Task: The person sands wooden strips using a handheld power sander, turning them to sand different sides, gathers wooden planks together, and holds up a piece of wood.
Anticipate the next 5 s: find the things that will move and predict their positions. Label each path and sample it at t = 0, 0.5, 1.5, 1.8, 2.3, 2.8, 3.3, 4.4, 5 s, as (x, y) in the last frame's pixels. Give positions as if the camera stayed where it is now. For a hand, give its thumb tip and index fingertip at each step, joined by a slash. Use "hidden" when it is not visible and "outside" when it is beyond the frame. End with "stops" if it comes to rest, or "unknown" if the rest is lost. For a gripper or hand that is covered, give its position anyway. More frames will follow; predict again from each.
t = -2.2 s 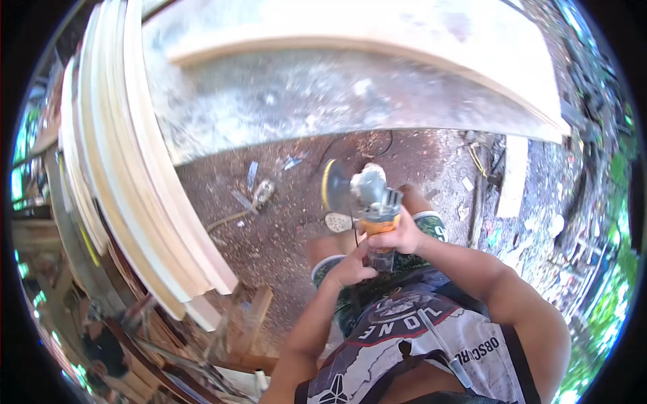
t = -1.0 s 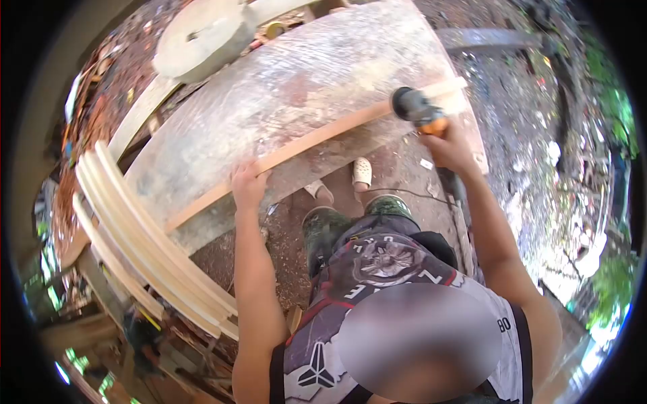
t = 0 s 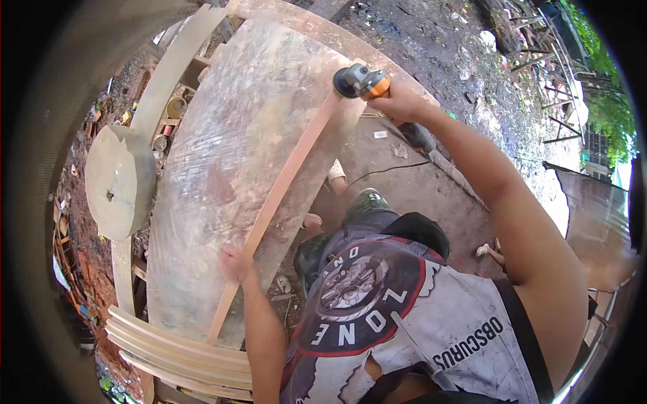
orange and black power sander: (378, 88) (384, 80) (339, 157) (382, 84) (358, 110) (383, 73) (310, 190) (284, 208) (354, 54)
long wooden strip: (286, 177) (284, 177) (274, 191) (275, 191) (277, 186) (272, 197) (258, 220) (256, 221) (272, 186)
left hand: (226, 247)/(233, 252) (225, 246)/(231, 254) (223, 245)/(229, 250) (223, 247)/(230, 253) (222, 247)/(227, 253) (221, 243)/(225, 250) (210, 291)/(211, 297) (222, 324)/(227, 329) (228, 313)/(229, 317)
right hand: (371, 105)/(372, 98) (375, 93)/(378, 91) (336, 177)/(335, 163) (372, 101)/(376, 94) (360, 128)/(362, 117) (373, 81)/(372, 80) (308, 204)/(306, 196) (287, 231)/(288, 212) (343, 65)/(346, 64)

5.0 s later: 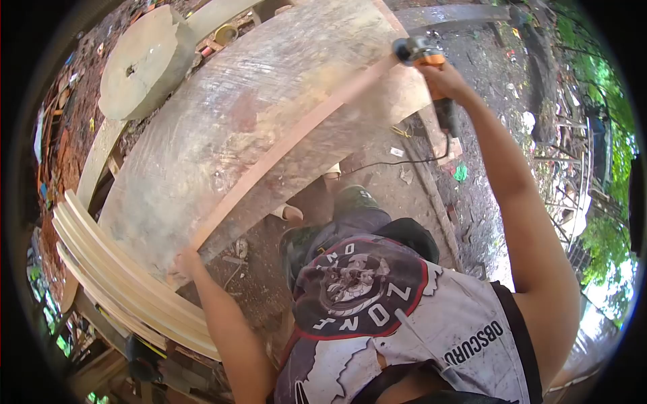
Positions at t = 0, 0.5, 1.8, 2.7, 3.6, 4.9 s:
orange and black power sander: (432, 64) (394, 103) (290, 172) (240, 228) (202, 274) (215, 263)
long wooden strip: (285, 143) (266, 162) (257, 164) (253, 186) stops
left hand: (182, 248)/(180, 253) (182, 246)/(179, 255) (170, 261)/(169, 263) (203, 268)/(218, 265) (197, 281)/(209, 270) (209, 270)/(227, 262)
right hand: (418, 67)/(418, 68) (386, 109)/(390, 104) (280, 192)/(295, 169) (237, 247)/(250, 220) (207, 286)/(214, 267) (215, 278)/(227, 255)

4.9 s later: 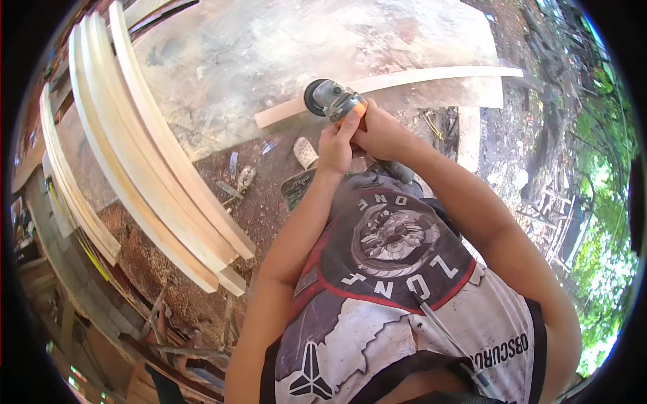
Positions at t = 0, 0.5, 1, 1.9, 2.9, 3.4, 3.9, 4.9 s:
orange and black power sander: (352, 111) (461, 90) (507, 88) (516, 126) (513, 99) (504, 94) (450, 83) (512, 99)
long wooden strip: (389, 80) (408, 76) (432, 74) (410, 67) (413, 80) (407, 78) (413, 73) (406, 81)
left hand: (352, 110)/(362, 118) (398, 63)/(378, 67) (401, 88)/(382, 77) (355, 78)/(342, 64) (372, 44)/(360, 53) (377, 44)/(365, 55) (383, 40)/(366, 50) (370, 42)/(354, 53)
right hand: (346, 126)/(362, 113) (454, 94)/(453, 94) (502, 86)/(500, 88) (512, 122)/(510, 120) (507, 97)/(505, 99) (496, 92)/(495, 95) (451, 92)/(454, 91) (510, 102)/(509, 101)

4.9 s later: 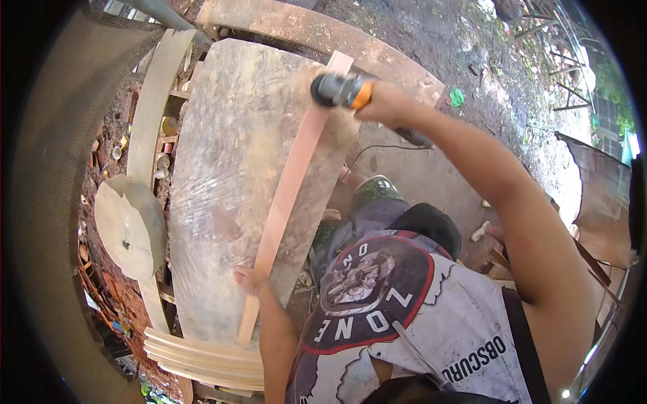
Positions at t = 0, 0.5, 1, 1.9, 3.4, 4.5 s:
orange and black power sander: (362, 96) (379, 61) (318, 199) (280, 276) (301, 259) (269, 296)
long wooden strip: (288, 187) (287, 191) (280, 202) (267, 209) stops
left hand: (236, 265)/(243, 269) (237, 265)/(245, 268) (256, 269)/(258, 269) (265, 287)/(277, 271) (289, 271)/(307, 253) (261, 309)/(277, 289)
right hand: (362, 114)/(364, 100) (369, 81)/(372, 75) (318, 219)/(319, 203) (287, 291)/(284, 262) (308, 272)/(303, 248) (280, 305)/(275, 286)

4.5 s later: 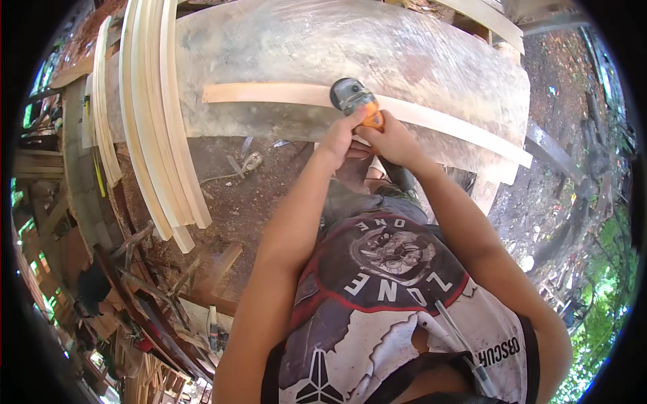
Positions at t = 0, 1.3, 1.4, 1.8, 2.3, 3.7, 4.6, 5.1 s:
orange and black power sander: (369, 115) (224, 98) (208, 98) (247, 106) (235, 108) (209, 101) (499, 164) (543, 184)
long wooden strip: (376, 104) (376, 104) (376, 104) (376, 104) (376, 104) (376, 104) (402, 114) (394, 108)
left hand: (361, 105)/(375, 124) (207, 94)/(232, 96) (195, 94)/(219, 93) (243, 103)/(263, 110) (218, 104)/(242, 105) (197, 98)/(218, 96) (402, 131)/(413, 109) (402, 117)/(407, 109)
right hand: (361, 129)/(372, 121) (221, 104)/(231, 103) (202, 105)/(215, 104) (244, 113)/(247, 109) (229, 118)/(245, 110) (201, 114)/(220, 103) (492, 162)/(491, 160) (542, 178)/(535, 179)

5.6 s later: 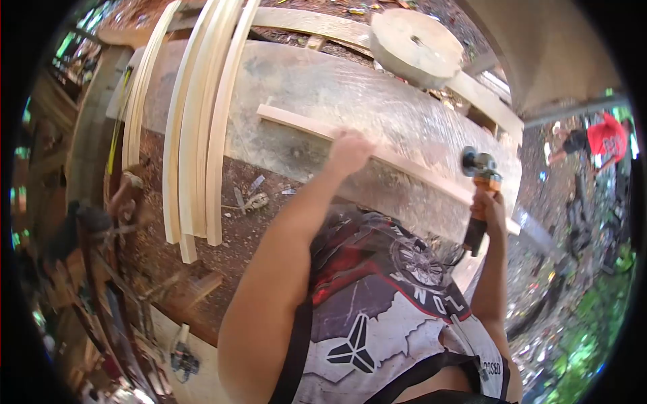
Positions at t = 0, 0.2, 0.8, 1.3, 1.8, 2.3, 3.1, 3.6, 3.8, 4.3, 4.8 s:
orange and black power sander: (486, 187) (416, 133) (286, 100) (361, 119) (460, 186) (455, 201) (505, 244) (512, 264) (494, 263) (458, 206) (455, 196)
long wooden strip: (389, 159) (374, 151) (380, 151) (387, 153) (374, 161) (385, 170) (392, 180) (392, 173) (397, 168) (397, 157) (393, 164)
left hand: (372, 149)/(366, 151) (288, 117)/(280, 115) (266, 135)/(269, 114) (274, 123)/(270, 114) (318, 143)/(312, 123) (362, 154)/(365, 147) (355, 160)/(358, 156) (355, 151)/(355, 147) (362, 144)/(356, 139) (374, 151)/(381, 138) (384, 129)/(368, 132)
right hand: (480, 189)/(479, 188) (410, 140)/(414, 143) (269, 94)/(283, 104) (347, 116)/(357, 128) (448, 179)/(452, 190) (447, 205)/(450, 207) (499, 240)/(501, 241) (515, 258)/(508, 257) (497, 260)/(493, 256) (451, 205)/(454, 207) (449, 198)/(454, 199)

